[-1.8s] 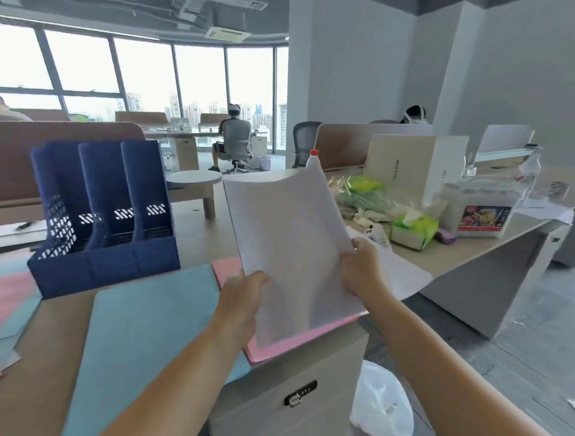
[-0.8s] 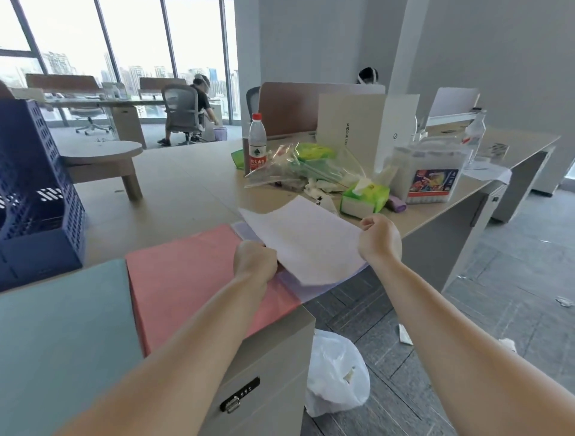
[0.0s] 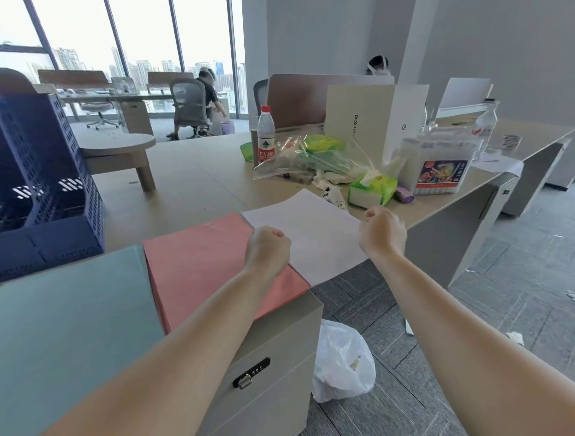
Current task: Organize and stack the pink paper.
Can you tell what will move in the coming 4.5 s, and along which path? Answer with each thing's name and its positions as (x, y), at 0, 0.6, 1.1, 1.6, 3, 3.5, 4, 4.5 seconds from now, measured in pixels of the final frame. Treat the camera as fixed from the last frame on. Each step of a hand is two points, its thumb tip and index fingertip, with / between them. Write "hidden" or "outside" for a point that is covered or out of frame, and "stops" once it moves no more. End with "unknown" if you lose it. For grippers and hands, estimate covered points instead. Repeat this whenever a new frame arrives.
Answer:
left hand: (278, 249)/(278, 245) (200, 240)/(212, 240) outside outside unknown
right hand: (372, 223)/(368, 212) (254, 214)/(252, 207) outside outside outside outside outside outside

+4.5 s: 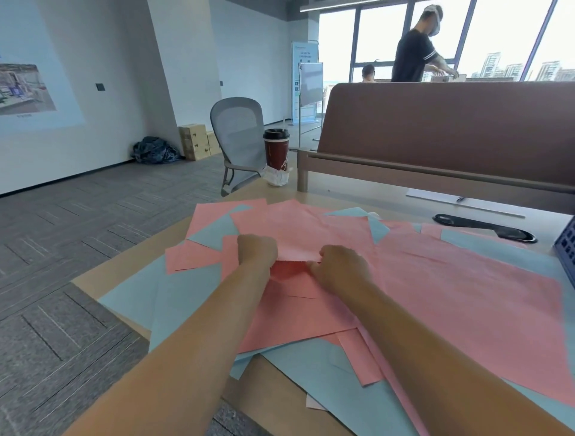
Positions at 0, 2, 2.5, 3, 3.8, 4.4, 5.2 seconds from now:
pink paper stack: (295, 236) (277, 281) (312, 266) (371, 310) (407, 293) (405, 294) (460, 314)
right hand: (309, 259)/(323, 262) (313, 283)/(325, 274) (381, 257)/(396, 276) (413, 285)/(434, 294) (477, 287)/(469, 280) (477, 285)/(480, 293) (501, 309)/(508, 312)

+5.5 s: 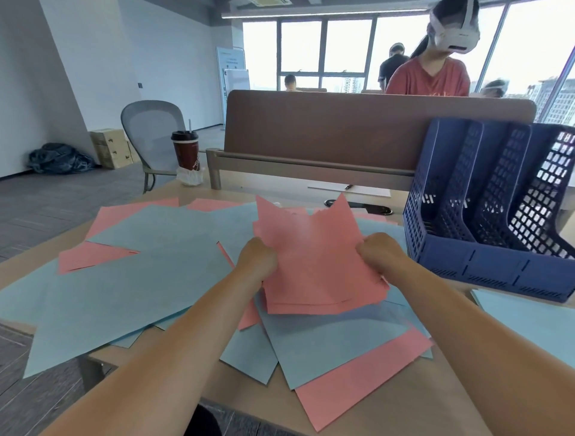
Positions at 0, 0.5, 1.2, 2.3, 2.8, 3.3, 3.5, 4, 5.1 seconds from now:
pink paper stack: (316, 261) (313, 257) (312, 266) (305, 253) (309, 257) (310, 276) (307, 260) (316, 205) (319, 221)
left hand: (266, 259)/(270, 254) (250, 254)/(256, 257) (269, 258)/(272, 258) (258, 249)/(264, 244) (259, 253)/(262, 243) (256, 274)/(258, 274) (253, 271)/(253, 270) (270, 209)/(272, 200) (293, 256)/(293, 247)
right hand: (364, 248)/(362, 257) (371, 247)/(365, 253) (344, 241)/(349, 258) (368, 252)/(362, 250) (360, 248)/(363, 251) (353, 275)/(349, 272) (354, 267)/(345, 260) (356, 228)/(352, 216) (343, 259)/(342, 255)

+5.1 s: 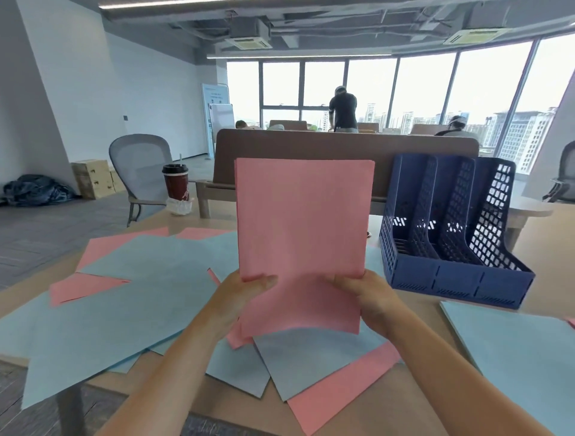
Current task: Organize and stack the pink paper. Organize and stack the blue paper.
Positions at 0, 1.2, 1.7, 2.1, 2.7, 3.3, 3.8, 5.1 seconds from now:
pink paper stack: (303, 245) outside outside outside outside hidden hidden hidden
blue paper stack: (348, 273) (348, 273) (348, 273) (348, 273) (348, 273) (348, 273) (348, 273) (297, 273)
left hand: (282, 277)/(281, 269) outside outside outside outside (325, 313)/(334, 309) (275, 290)/(277, 285) (281, 293)/(281, 288)
right hand: (326, 278)/(325, 275) outside outside outside outside (357, 314)/(356, 298) (313, 299)/(326, 284) (330, 270)/(340, 276)

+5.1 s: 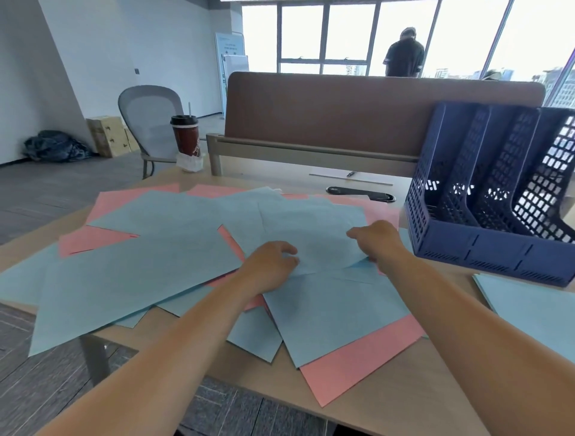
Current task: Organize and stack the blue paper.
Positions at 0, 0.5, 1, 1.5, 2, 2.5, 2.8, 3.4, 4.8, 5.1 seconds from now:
blue paper stack: (313, 236) (315, 240) (318, 235) (321, 238) (319, 235) (301, 234) (292, 235) (278, 239) (280, 253) (290, 249)
left hand: (295, 255)/(295, 250) (274, 245)/(270, 241) (282, 244)/(279, 237) (285, 239)/(284, 236) (276, 245)/(276, 229) (251, 241)/(255, 223) (238, 240)/(238, 224) (236, 241)/(230, 232) (196, 262)/(206, 269) (229, 235)/(245, 250)
right hand: (350, 234)/(361, 241) (368, 252)/(370, 254) (350, 235)/(364, 242) (358, 245)/(369, 255) (361, 243)/(371, 254) (350, 238)/(356, 242) (346, 249)/(345, 234) (327, 246)/(320, 239) (333, 267)/(326, 263) (338, 271)/(331, 271)

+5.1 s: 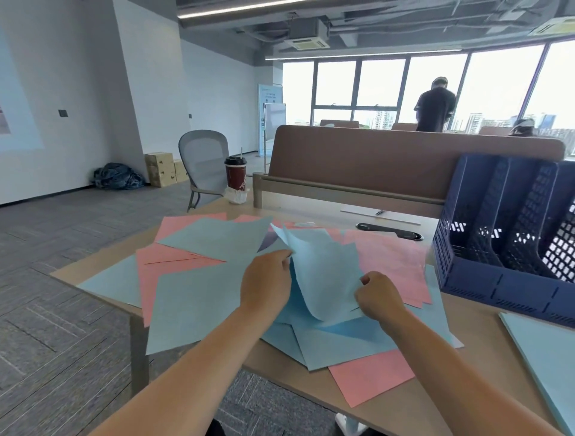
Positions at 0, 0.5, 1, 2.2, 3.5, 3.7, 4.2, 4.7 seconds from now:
blue paper stack: (323, 274) (315, 272) (325, 276) (309, 278) (320, 280) (324, 278) (334, 294) (338, 306)
left hand: (278, 256)/(290, 270) (266, 233)/(269, 234) (318, 259)/(319, 253) (296, 278)/(300, 276) (279, 266)/(279, 260) (282, 269)/(282, 268) (283, 285)/(288, 283) (283, 296)/(287, 298)
right hand: (367, 297)/(361, 295) (367, 293)/(361, 290) (363, 295)/(367, 298) (360, 285)/(356, 288) (355, 268)/(362, 272) (357, 269)/(368, 275) (374, 278)/(385, 288) (378, 283)/(387, 290)

